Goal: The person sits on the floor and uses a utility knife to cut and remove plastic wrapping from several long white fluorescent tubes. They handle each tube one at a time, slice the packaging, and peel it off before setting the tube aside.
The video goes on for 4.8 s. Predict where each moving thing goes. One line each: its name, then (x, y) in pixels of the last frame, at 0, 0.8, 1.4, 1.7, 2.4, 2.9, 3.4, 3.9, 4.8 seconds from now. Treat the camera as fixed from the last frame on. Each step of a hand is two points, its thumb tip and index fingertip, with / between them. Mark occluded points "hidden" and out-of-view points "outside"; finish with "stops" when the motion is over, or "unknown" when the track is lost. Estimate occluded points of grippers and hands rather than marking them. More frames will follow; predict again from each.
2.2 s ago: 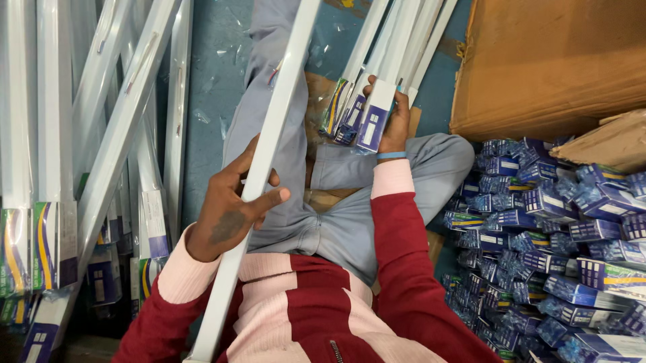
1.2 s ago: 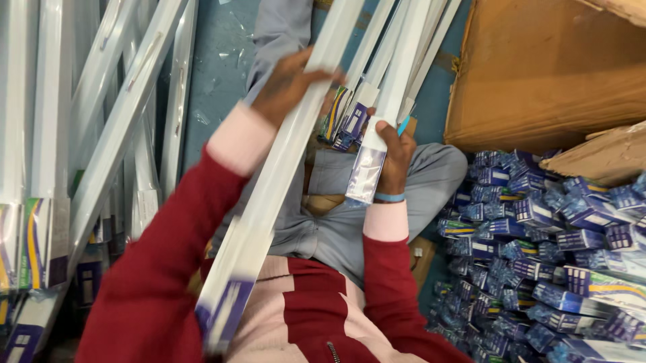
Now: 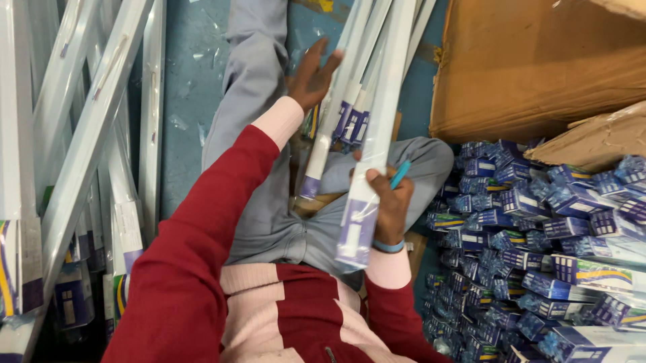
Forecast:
blue utility knife: (400, 175) (358, 147) (360, 167) (352, 189) (375, 172) (368, 175) (375, 176) (367, 182) (354, 179)
wrapped white tube light: (336, 99) (316, 102) stops
wrapped white tube light: (381, 129) (251, 188) (265, 202) (267, 204) (296, 197) (304, 198) (286, 201) (288, 201) (302, 195)
left hand: (346, 46)/(327, 28) (268, 178)/(282, 156) (278, 210)/(292, 174) (280, 211)/(292, 175) (300, 228)/(299, 180) (304, 231)/(306, 172) (301, 220)/(293, 167) (298, 224)/(299, 176) (297, 227)/(289, 175)
right hand: (370, 171)/(358, 159) (351, 138)/(342, 122) (345, 133)/(325, 152) (338, 154)/(316, 182) (341, 151)/(347, 157) (349, 153)/(336, 151) (345, 150)/(343, 149) (327, 157)/(336, 154) (337, 159)/(333, 155)

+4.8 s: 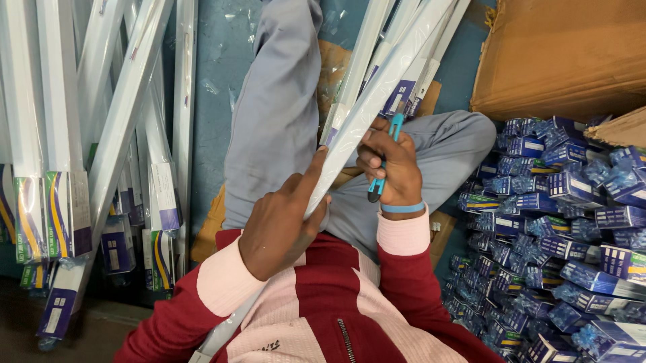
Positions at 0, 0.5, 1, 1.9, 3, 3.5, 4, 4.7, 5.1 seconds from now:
blue utility knife: (387, 156) (392, 151) (418, 128) (386, 131) (373, 24) (438, 36) (446, 41) (456, 76) (459, 57)
wrapped white tube light: (331, 169) (317, 168) (331, 174) (373, 93) (376, 9) (379, 16) (393, 23) stops
wrapped white tube light: hidden hidden hidden hidden (474, 2) (474, 2) (457, 26) (454, 33) (451, 33)
left hand: (324, 202)/(319, 148) (323, 196)/(314, 139) (337, 202)/(338, 151) (379, 24)/(381, 40) (382, 28)/outside (361, 57)/(354, 16) outside (156, 43)/(126, 13) (169, 52)/(116, 1)
right hand: (370, 135)/(366, 130) (379, 128)/(371, 125) (415, 94)/(402, 101) (344, 121)/(345, 114) (372, 34)/(383, 31) (413, 44)/(437, 46) (429, 35)/(436, 42) (436, 53)/(439, 66) (435, 50)/(442, 51)

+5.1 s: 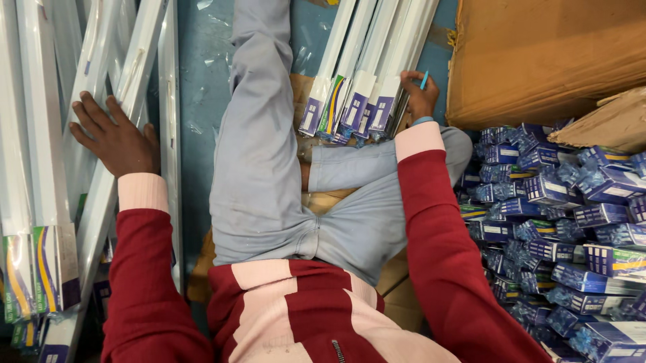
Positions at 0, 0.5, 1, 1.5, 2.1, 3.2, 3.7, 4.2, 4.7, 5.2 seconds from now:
blue utility knife: (424, 82) (424, 85) (443, 79) (412, 87) (388, 108) (348, 145) (331, 202) (319, 232) (340, 223) (321, 231)
wrapped white tube light: (106, 171) (106, 171) (106, 171) (128, 155) (193, 173) (264, 222) (272, 223) (265, 228) (274, 223) (274, 221)
wrapped white tube light: (412, 63) (418, 66) (421, 80) (421, 79) (364, 118) stops
left hand: (150, 110)/(98, 72) (146, 111)/(109, 87) (149, 109)/(113, 81) (164, 118)/(128, 93) (226, 169)/(212, 155) (271, 224)/(280, 188) (282, 219)/(282, 181) (280, 219)/(277, 181) (283, 219)/(287, 183) (281, 220)/(285, 183)
right hand: (401, 77)/(408, 78) (406, 77)/(419, 76) (431, 73)/(432, 74) (401, 81)/(405, 80) (354, 81)/(363, 73) (330, 118)/(323, 117) (328, 197)/(322, 183) (310, 209)/(299, 202) (330, 201)/(317, 198) (310, 213)/(303, 207)

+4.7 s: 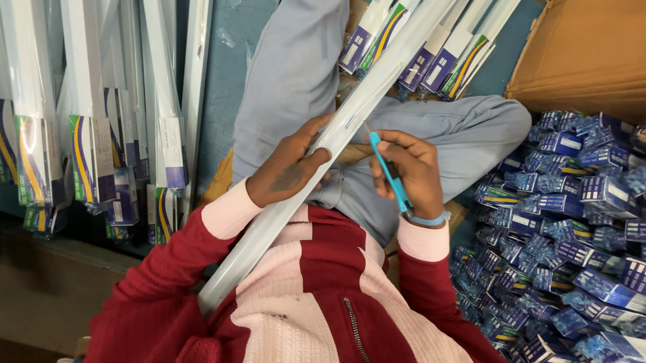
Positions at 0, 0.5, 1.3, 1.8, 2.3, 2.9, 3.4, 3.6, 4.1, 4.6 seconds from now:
blue utility knife: (389, 171) (366, 175) (367, 192) (364, 153) (367, 148) (383, 132) (369, 157) (367, 180) (381, 135) (384, 133)
wrapped white tube light: (325, 151) (324, 150) (330, 143) (326, 141) (330, 141) (340, 142) (336, 143) (330, 141) (330, 150) (333, 151)
left hand: (329, 152)/(340, 113) (326, 153)/(337, 114) (329, 152)/(337, 113) (348, 151)/(345, 104) (330, 118)/(322, 114) (331, 97)/(337, 114) (353, 108)/(360, 100) (356, 129)/(350, 107) (345, 149)/(359, 115) (350, 151)/(367, 110)
right hand: (386, 144)/(369, 138) (360, 152)/(350, 145) (354, 168)/(342, 164) (364, 104)/(352, 103) (347, 121)/(349, 117) (370, 96)/(369, 87) (351, 127)/(359, 123) (383, 135)/(362, 134) (382, 144)/(384, 124) (389, 142)/(391, 123)

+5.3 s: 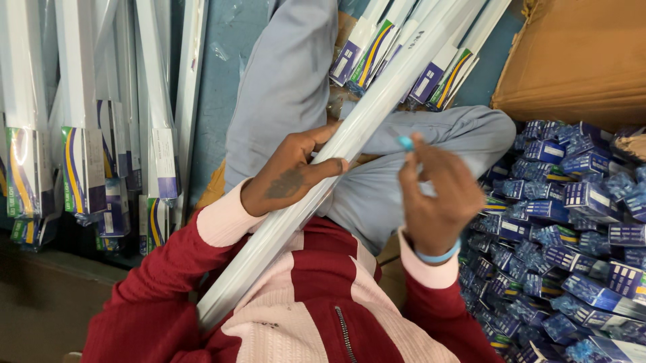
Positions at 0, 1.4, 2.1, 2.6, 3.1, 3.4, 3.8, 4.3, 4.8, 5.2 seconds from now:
blue utility knife: (409, 146) (430, 118) (443, 136) (457, 120) (491, 101) (444, 141) (413, 163) (507, 131) (384, 155) (453, 92)
wrapped white tube light: (333, 159) (342, 154) (346, 156) (351, 157) (355, 156) (354, 156) (362, 156) (331, 156) (348, 147) (369, 157)
left hand: (347, 165)/(361, 132) (348, 171)/(371, 130) (353, 174)/(375, 137) (354, 177)/(376, 142) (356, 178)/(378, 145) (356, 178)/(376, 142) (358, 185)/(380, 139) (346, 170)/(356, 117) (356, 167)/(359, 104) (332, 235)/(323, 137)
right hand: (412, 151)/(418, 134) (426, 119)/(393, 123) (424, 131)/(410, 136) (448, 114)/(419, 120) (469, 95)/(456, 102) (396, 152)/(431, 122) (381, 150)/(406, 124) (498, 110)/(509, 110) (394, 136)/(362, 117) (433, 52)/(429, 77)

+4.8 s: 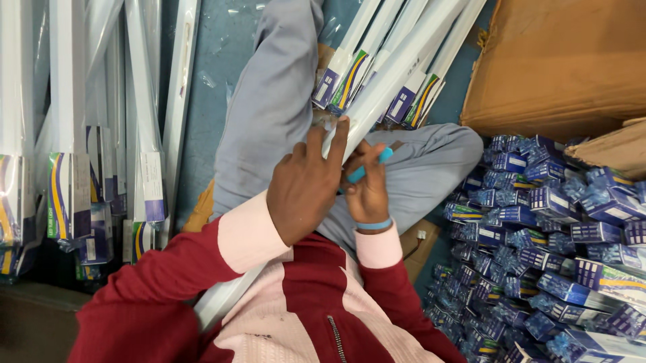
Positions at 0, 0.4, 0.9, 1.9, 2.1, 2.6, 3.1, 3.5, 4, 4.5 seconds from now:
blue utility knife: (368, 166) (428, 105) (373, 151) (410, 59) (406, 55) (377, 71) (378, 51) (376, 130) (358, 170) (358, 197)
wrapped white tube light: (331, 156) (350, 165) (356, 112) outside outside stops
wrapped white tube light: (69, 121) (69, 121) (69, 121) (69, 121) (46, 58) (151, 70) (310, 74) (275, 145) (296, 163) (294, 165)
left hand: (342, 178)/(342, 118) (322, 245)/(310, 151) (369, 96)/(368, 71) (131, 71)/(91, 29) (89, 66)/outside (173, 127)/(163, 120) (280, 182)/(253, 118) (299, 132)/(322, 100) (300, 148)/(322, 112) (301, 143)/(317, 101)
right hand: (377, 147)/(346, 131) (408, 70)/(407, 93) (344, 150)/(357, 117) (389, 60)/(396, 59) (398, 54)/(401, 59) (344, 64)/(346, 49) (367, 27)/outside (362, 129)/(371, 97) (350, 154)/(344, 141) (349, 178)/(335, 163)

